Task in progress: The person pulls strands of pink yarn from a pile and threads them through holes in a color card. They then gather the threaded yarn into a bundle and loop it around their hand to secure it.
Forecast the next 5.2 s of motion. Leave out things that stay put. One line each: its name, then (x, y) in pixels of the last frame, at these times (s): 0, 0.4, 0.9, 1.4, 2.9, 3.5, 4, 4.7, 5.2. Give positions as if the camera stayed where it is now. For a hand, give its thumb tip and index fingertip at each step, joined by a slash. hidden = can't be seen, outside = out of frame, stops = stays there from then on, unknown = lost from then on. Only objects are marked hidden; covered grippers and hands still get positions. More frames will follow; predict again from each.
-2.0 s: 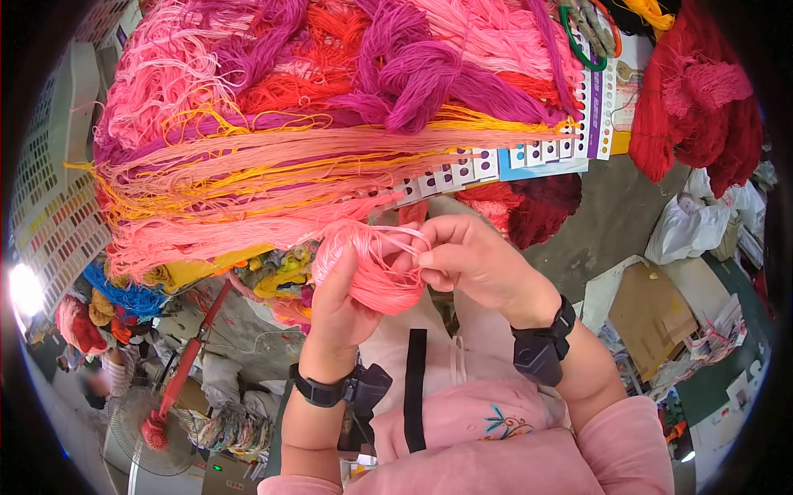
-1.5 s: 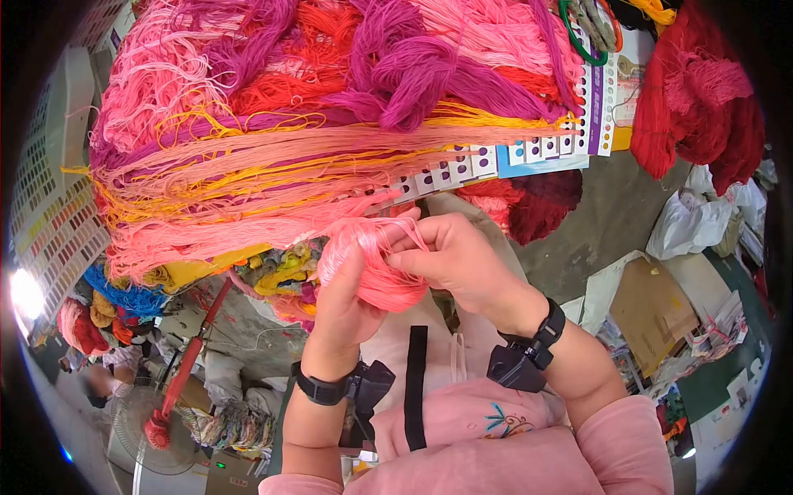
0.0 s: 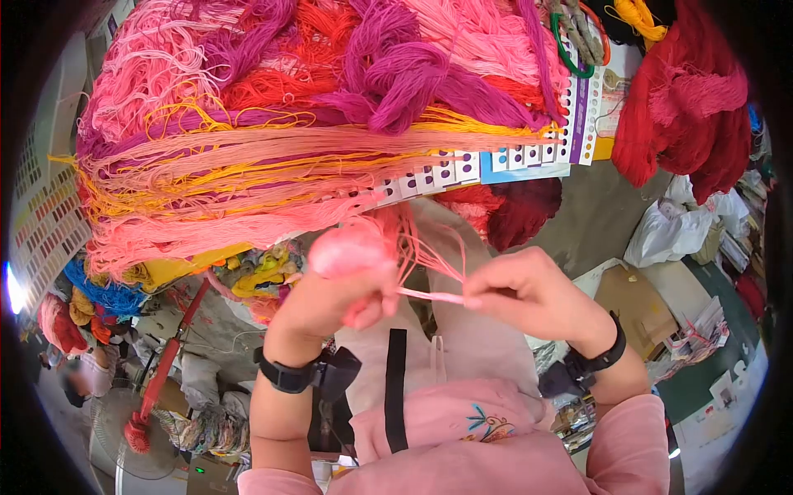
pink yarn skein: (349, 252) (229, 293) (283, 266) (350, 206) (197, 288) (215, 418) outside outside outside
bunch of pink yarn strands: (434, 287) (547, 176) (588, 115) (534, 146) (277, 221) hidden hidden hidden hidden
left hand: (391, 275)/(386, 302) (189, 315)/(200, 306) (285, 247)/(303, 234) (397, 201)/(404, 206) (145, 257)/(152, 247) (206, 425)/(241, 392) outside/(215, 494) outside outside
right hand: (474, 293)/(480, 296) (720, 166)/(721, 180) (531, 143)/(524, 142) (425, 209)/(420, 185) (402, 202)/(408, 175) (306, 373)/(309, 362) outside outside outside

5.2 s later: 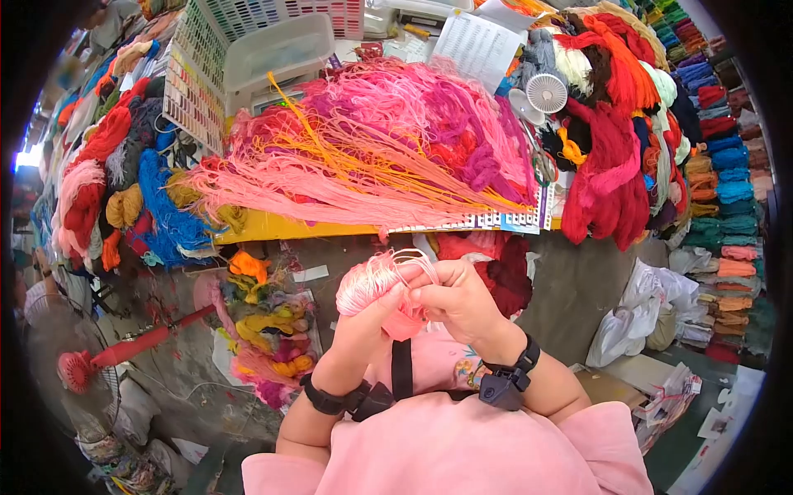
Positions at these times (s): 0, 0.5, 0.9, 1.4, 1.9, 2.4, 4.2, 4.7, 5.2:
pink yarn skein: (378, 292) (386, 281) (388, 274) (399, 272) (415, 263) (429, 253) (375, 221) (460, 217) (456, 212)
bunch of pink yarn strands: (416, 262) (432, 251) (437, 253) (445, 253) (459, 245) (473, 236) (552, 166) (526, 197) (522, 204)
left hand: (397, 288)/(414, 263) (399, 277)/(419, 256) (406, 271)/(415, 251) (416, 258)/(430, 250) (425, 256)/(451, 249) (444, 244)/(457, 231) (381, 215)/(387, 215) (478, 219)/(480, 224) (468, 214)/(469, 216)
right hand: (415, 290)/(401, 282) (432, 277)/(427, 279) (435, 278)/(434, 276) (443, 274)/(439, 274) (444, 260)/(433, 252) (467, 248)/(469, 258) (542, 176)/(537, 176) (491, 223)/(492, 214) (492, 227)/(487, 219)

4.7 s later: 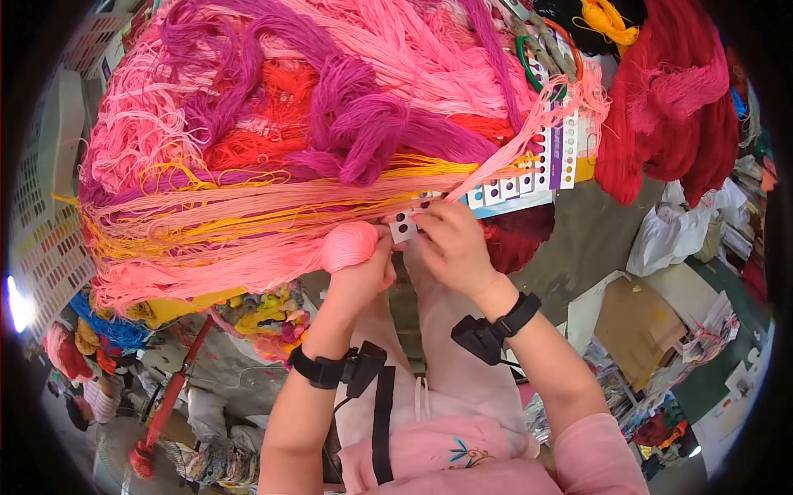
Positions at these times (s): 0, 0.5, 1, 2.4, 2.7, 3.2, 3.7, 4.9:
pink yarn skein: (349, 247) (334, 248) (354, 251) (307, 237) (279, 370) (224, 491) outside outside
bunch of pink yarn strands: (511, 148) (502, 164) (503, 167) (357, 237) hidden hidden hidden hidden
left hand: (393, 236)/(402, 242) (365, 238)/(370, 239) (381, 242)/(393, 241) (340, 237)/(340, 237) (227, 348)/(269, 335) outside/(241, 468) outside outside
right hand: (425, 237)/(423, 219) (431, 240)/(417, 228) (426, 233)/(420, 221) (405, 245)/(407, 215) (403, 251)/(398, 223) outside outside outside

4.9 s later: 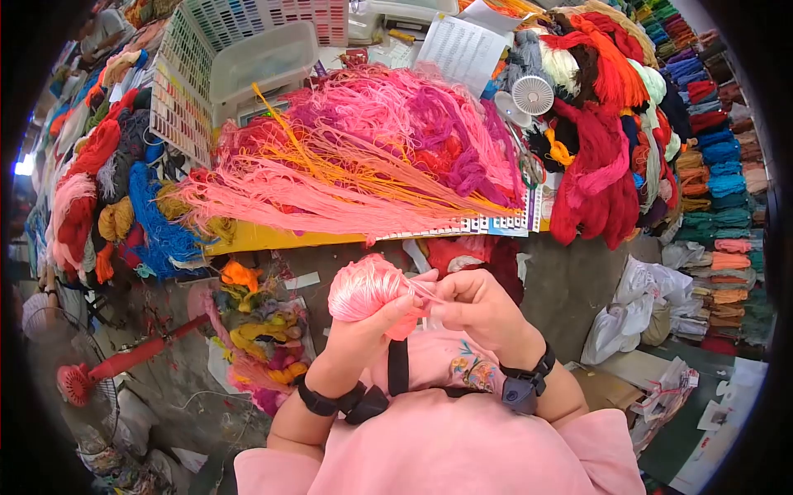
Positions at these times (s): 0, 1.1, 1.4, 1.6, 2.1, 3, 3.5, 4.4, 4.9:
pink yarn skein: (369, 293) (385, 281) (394, 271) (404, 264) (460, 231) (274, 245) (342, 221) (342, 231) (357, 233)
bunch of pink yarn strands: (424, 292) (430, 258) (440, 256) (453, 253) (503, 255) (522, 195) (520, 199) (563, 225) (573, 207)
left hand: (405, 300)/(422, 285) (383, 266)/(417, 253) (395, 261)/(425, 251) (428, 271)/(430, 251) (474, 226)/(475, 241) (260, 236)/(254, 225) (331, 205)/(338, 204) (347, 235)/(340, 214) (348, 216)/(357, 215)
right hand: (439, 303)/(428, 304) (428, 273)/(426, 274) (432, 283)/(420, 270) (455, 271)/(450, 269) (529, 265)/(529, 268) (601, 170)/(602, 165) (560, 202)/(562, 206) (636, 203)/(636, 205) (616, 183)/(617, 177)

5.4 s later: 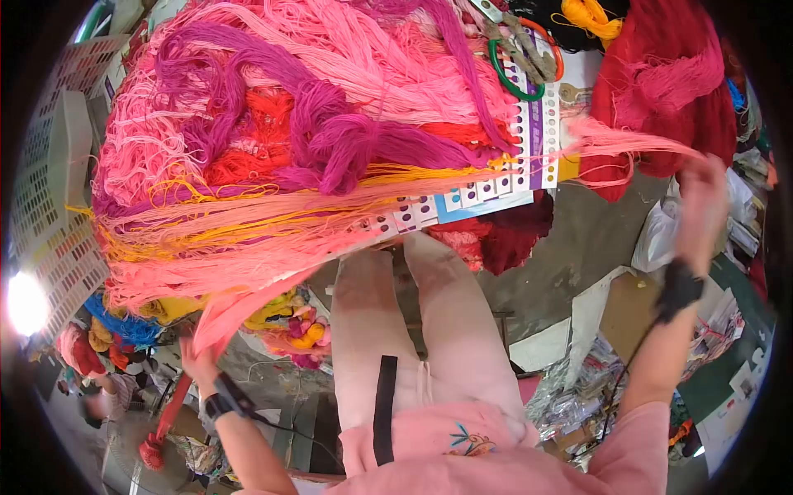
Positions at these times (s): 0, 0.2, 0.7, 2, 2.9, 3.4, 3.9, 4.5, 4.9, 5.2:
pink yarn skein: (221, 322) (214, 329) (360, 241) (359, 242) (248, 302) (315, 236) (328, 305) (343, 307) (357, 304) (357, 300)
bunch of pink yarn strands: (613, 144) (635, 155) (525, 151) (516, 177) (329, 247) (365, 233) hidden hidden hidden hidden
bunch of pink yarn strands: hidden hidden hidden hidden hidden hidden hidden (382, 294) (401, 289) (404, 286)
left hand: (196, 330)/(191, 322) (202, 325)/(204, 317) (401, 233)/(405, 234) (385, 229)/(400, 225) (247, 284)/(258, 267) (361, 236)/(359, 237) (319, 287)/(365, 262) (361, 298)/(386, 277) (370, 286)/(391, 280) (370, 280)/(398, 278)
right hand: (707, 169)/(707, 160) (720, 182)/(722, 162) (434, 223)/(431, 213) (427, 228)/(423, 216) (409, 229)/(406, 210) (401, 244)/(407, 212) (370, 296)/(368, 294) (402, 308)/(398, 310) (406, 302)/(401, 302) (401, 300)/(387, 292)

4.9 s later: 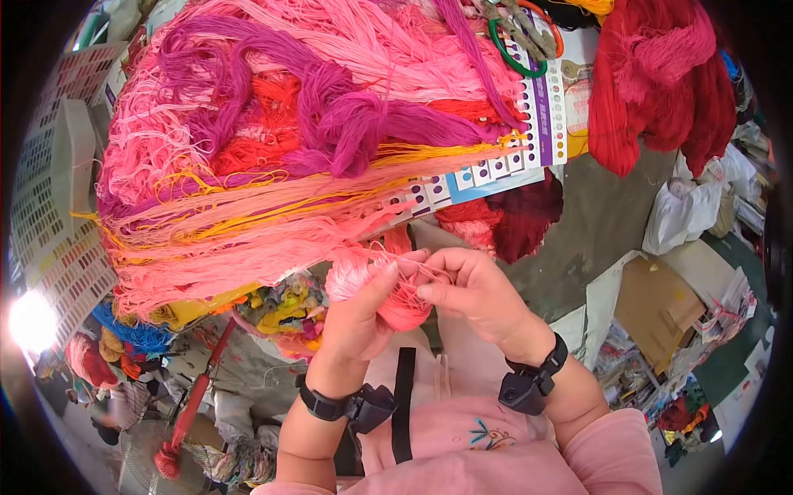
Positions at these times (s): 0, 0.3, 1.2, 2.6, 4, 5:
pink yarn skein: (375, 285) (375, 282) (380, 273) (380, 263) (394, 213) (354, 216)
bunch of pink yarn strands: (421, 266) (424, 264) (414, 252) (460, 293) (548, 141) (504, 155)
left hand: (388, 265)/(410, 259) (388, 260)/(417, 256) (381, 251)/(416, 251) (389, 260)/(392, 293) (439, 197)/(447, 194) (367, 188)/(374, 190)
right hand: (428, 279)/(422, 280) (421, 278)/(406, 272) (431, 268)/(428, 271) (513, 306)/(512, 311) (466, 209)/(452, 187) (451, 199)/(450, 177)

